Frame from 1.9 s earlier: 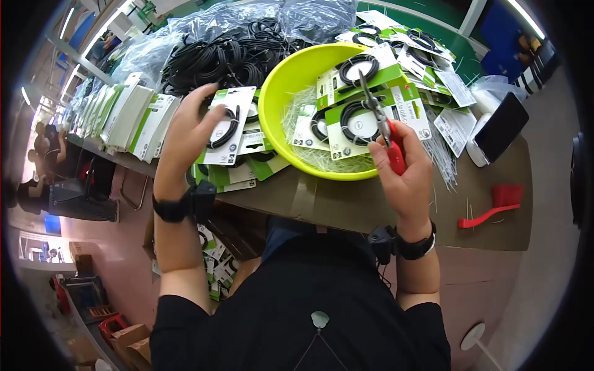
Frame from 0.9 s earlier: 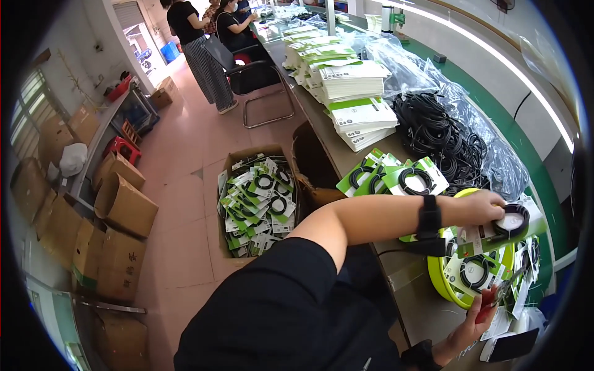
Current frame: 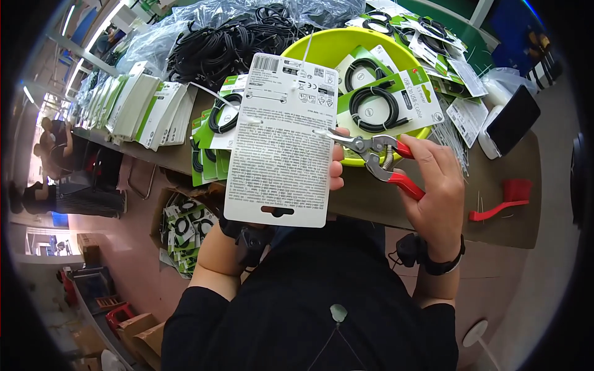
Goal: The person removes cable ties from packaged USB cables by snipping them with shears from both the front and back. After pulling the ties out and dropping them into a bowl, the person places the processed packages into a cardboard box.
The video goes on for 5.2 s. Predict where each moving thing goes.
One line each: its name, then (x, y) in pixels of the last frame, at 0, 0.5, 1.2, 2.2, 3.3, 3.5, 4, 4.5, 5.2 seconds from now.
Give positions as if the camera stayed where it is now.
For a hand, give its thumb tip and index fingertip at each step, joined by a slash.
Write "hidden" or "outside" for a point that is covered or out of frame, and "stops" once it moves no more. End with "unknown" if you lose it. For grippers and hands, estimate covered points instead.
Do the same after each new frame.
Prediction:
red-handled shears: (379, 156) (371, 155) (380, 131) (407, 135) (400, 154) (369, 132) (456, 78) (433, 101) (418, 151)
green-and-white USB cable package: (281, 139) (283, 143) (306, 155) (297, 138) (331, 139) (329, 146) (201, 120) (206, 138) (206, 138)
green-and-white USB cable package: (387, 107) (387, 107) (387, 107) (387, 107) (387, 107) (387, 107) (387, 107) (373, 112) (286, 72)
left hand: (281, 120)/(338, 131) (283, 123)/(337, 135) (308, 137)/(360, 155) (298, 134)/(347, 142) (316, 163)/(307, 134) (328, 173)/(321, 141) (192, 111)/(190, 93) (350, 100)/(351, 83) (271, 86)/(328, 93)
right hand: (402, 175)/(408, 138) (403, 178)/(402, 140) (411, 155)/(411, 114) (401, 165)/(402, 123) (412, 165)/(416, 130) (388, 158)/(393, 125) (430, 101)/(429, 85) (414, 128)/(415, 105) (417, 167)/(431, 129)

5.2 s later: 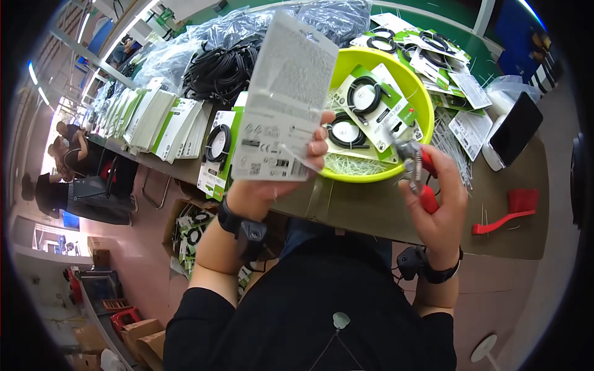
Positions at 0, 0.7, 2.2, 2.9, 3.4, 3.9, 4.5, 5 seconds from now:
red-handled shears: (413, 165) (377, 165) (361, 178) (404, 156) (398, 131) (397, 163) (357, 181) (405, 166)
green-and-white USB cable package: (283, 97) (296, 142) (302, 140) (358, 114) (363, 137) (285, 134) (303, 139) (294, 126)
left hand: (275, 108)/(327, 113) (277, 142)/(335, 151) (299, 138)/(346, 136) (371, 138)/(385, 131) (361, 134)/(383, 126) (300, 134)/(334, 128) (304, 141)/(342, 135) (270, 127)/(291, 113)
right hand: (412, 181)/(424, 143) (407, 183)/(408, 150) (394, 186)/(388, 152) (386, 165)/(394, 141) (376, 154)/(385, 128) (394, 180)/(403, 143) (390, 190)/(386, 160) (411, 187)/(416, 145)

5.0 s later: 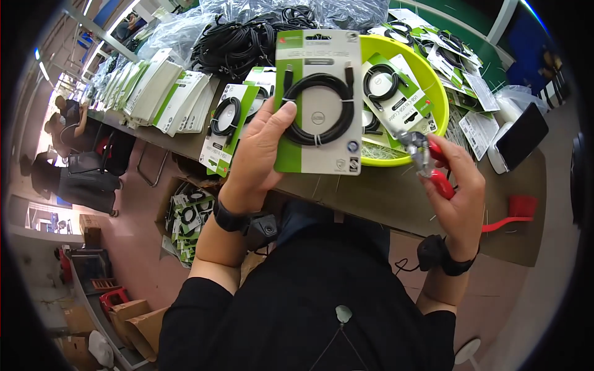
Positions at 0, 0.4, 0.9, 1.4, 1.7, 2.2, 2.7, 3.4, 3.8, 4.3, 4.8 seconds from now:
red-handled shears: (423, 156) (379, 161) (398, 145) (425, 104) (305, 153) (284, 104) (272, 122) (285, 127) (197, 237) (231, 228) (249, 215)
green-and-white USB cable package: (318, 102) (314, 93) (319, 90) (270, 72) (240, 124) (246, 95) (249, 111) (231, 103) (163, 237) (198, 251) (199, 253)
stack of USB cable packages: (245, 119) (245, 119) (245, 119) (245, 119) (245, 119) (245, 133) (254, 126) (231, 122) (165, 222) (206, 242) (210, 234)
left hand: (294, 99)/(314, 89) (299, 106)/(305, 86) (304, 100)/(312, 80) (248, 72)/(260, 72) (210, 120)/(206, 124) (221, 88)/(236, 97) (227, 125)/(224, 127) (216, 145)/(232, 132) (171, 258)/(177, 238) (212, 261)/(209, 264) (232, 236)/(214, 223)
right hand: (427, 177)/(436, 136) (406, 179)/(408, 143) (404, 171)/(405, 137) (400, 127)/(408, 105) (305, 176)/(302, 136) (291, 131)/(282, 100) (295, 136)/(279, 110) (295, 140)/(275, 122) (199, 224)/(178, 223) (240, 232)/(226, 219) (256, 223)/(248, 208)

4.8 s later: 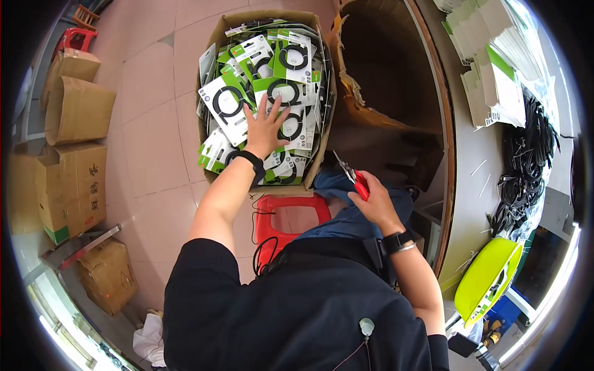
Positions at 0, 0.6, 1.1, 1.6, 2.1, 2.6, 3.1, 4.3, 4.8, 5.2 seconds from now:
red-handled shears: (354, 178) (390, 201) (393, 221) (448, 313) (474, 343) (463, 334) (457, 333) (473, 327) (469, 321) (482, 321)
green-and-white USB cable package: (490, 287) (490, 287) (490, 287) (490, 287) (490, 287) (500, 295) (500, 287) (500, 283) (499, 291) (494, 301)
stack of USB cable packages: (267, 107) (286, 103) (409, 124) (478, 315) stops
left hand: (289, 141)/(290, 110) (237, 95)/(220, 85) (286, 80)/(259, 65) (314, 93)/(312, 83) (503, 274)/(508, 276) (512, 279)/(515, 278) (502, 290)/(504, 293) (504, 285)/(488, 298) (503, 299)/(493, 295) (499, 306)/(481, 309)
right hand: (351, 194)/(360, 171) (386, 215)/(396, 194) (392, 239)/(403, 214) (431, 327)/(450, 302) (470, 345)/(477, 329) (463, 331)/(469, 323) (455, 334)/(463, 327) (459, 333)/(476, 331) (456, 330)/(475, 327) (469, 330)/(489, 330)

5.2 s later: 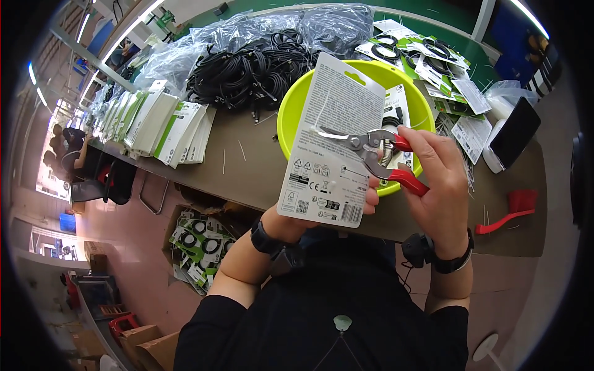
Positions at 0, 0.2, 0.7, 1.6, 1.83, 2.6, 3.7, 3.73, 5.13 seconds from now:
red-handled shears: (379, 152) (372, 149) (433, 157) (379, 157) (336, 139) (430, 119) (445, 154) (437, 154) (372, 153)
green-and-white USB cable package: (332, 141) (335, 142) (325, 127) (306, 113) (298, 108) (249, 159) stops
green-and-white USB cable package: (394, 113) (394, 113) (394, 113) (394, 113) (394, 113) (394, 113) (311, 93) (302, 99) (326, 149)
left hand: (311, 145)/(363, 154) (314, 142)/(367, 153) (301, 131)/(320, 117) (304, 137)/(298, 114) (312, 139)/(308, 116) (284, 131)/(282, 106) (312, 105)/(334, 93) (301, 108)/(332, 98) (297, 146)/(358, 158)
right hand: (409, 171)/(406, 129) (405, 169)/(401, 127) (426, 178)/(430, 140) (385, 188)/(383, 154) (352, 161)/(357, 136) (423, 142)/(440, 120) (431, 168)/(447, 136) (428, 173)/(445, 139) (403, 169)/(403, 130)

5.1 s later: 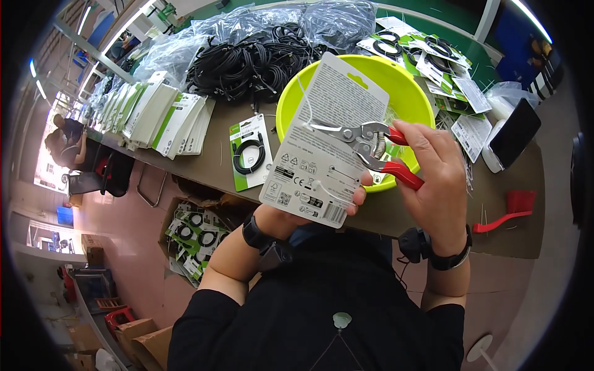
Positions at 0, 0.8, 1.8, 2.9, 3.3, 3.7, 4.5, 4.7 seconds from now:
red-handled shears: (371, 147) (364, 170) (371, 168) (391, 119) (403, 135) (398, 124) (420, 140) (395, 152)
green-and-white USB cable package: (325, 141) (295, 129) (297, 116) (238, 137) (230, 137) stops
green-and-white USB cable package: (359, 145) (359, 145) (359, 145) (359, 145) (359, 145) (356, 148) (316, 76) (296, 102)
left hand: (295, 138)/(357, 152) (289, 129)/(337, 121) (285, 121)/(295, 102) (225, 140)/(223, 135) (351, 130)/(358, 120) (341, 123)/(348, 116) (299, 84)/(322, 83) (289, 103)/(341, 112)
right hand: (402, 164)/(403, 124) (396, 179)/(392, 146) (400, 185)/(401, 149) (383, 139)/(395, 112) (392, 148)/(403, 121) (392, 139)/(402, 114) (418, 157)/(431, 122) (413, 177)/(423, 136)

